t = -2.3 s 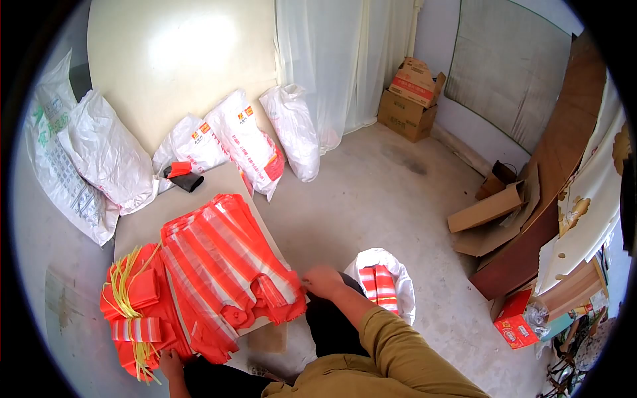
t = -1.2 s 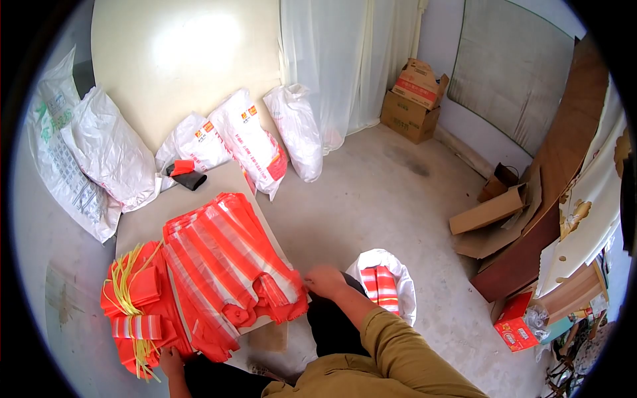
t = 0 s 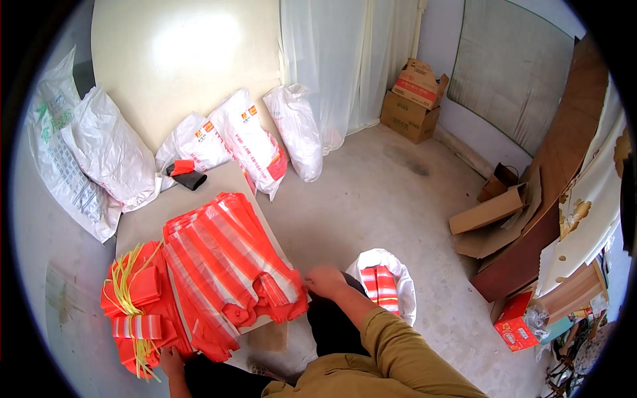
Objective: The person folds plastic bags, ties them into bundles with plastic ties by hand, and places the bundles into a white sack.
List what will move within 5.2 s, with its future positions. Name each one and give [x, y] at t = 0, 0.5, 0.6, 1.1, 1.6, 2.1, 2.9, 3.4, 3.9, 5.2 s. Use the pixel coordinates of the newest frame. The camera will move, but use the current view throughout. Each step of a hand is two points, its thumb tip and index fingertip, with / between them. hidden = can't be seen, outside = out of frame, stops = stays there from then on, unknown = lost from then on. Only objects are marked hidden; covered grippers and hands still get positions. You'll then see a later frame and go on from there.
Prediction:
red and white striped plastic bag: [231, 252] [231, 252] [231, 252] [231, 252] [231, 252] [231, 252] [231, 252] [230, 260] stops
left hand: [172, 347]/[173, 354] [172, 347]/[174, 354] [172, 347]/[173, 354] [172, 347]/[173, 354] [172, 347]/[172, 352] [172, 347]/[172, 353] [173, 346]/[172, 353] [201, 328]/[197, 322] [224, 304]/[212, 286] [225, 283]/[226, 282]
right hand: [307, 284]/[311, 282] [307, 284]/[310, 282] [307, 284]/[310, 282] [307, 284]/[310, 282] [307, 283]/[311, 282] [307, 285]/[311, 283] [319, 280]/[322, 276] [310, 282]/[311, 277] [310, 285]/[311, 280] [300, 288]/[300, 282]

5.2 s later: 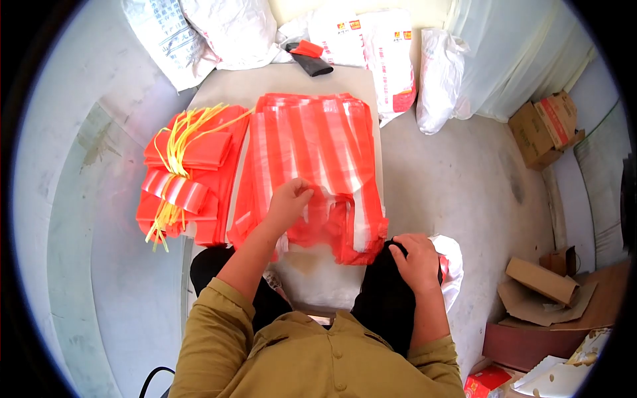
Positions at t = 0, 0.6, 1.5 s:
left hand: [312, 191]/[312, 190] [302, 190]/[306, 187] [257, 181]/[254, 173]
right hand: [394, 246]/[397, 239] [322, 200]/[323, 196] [330, 187]/[326, 183]

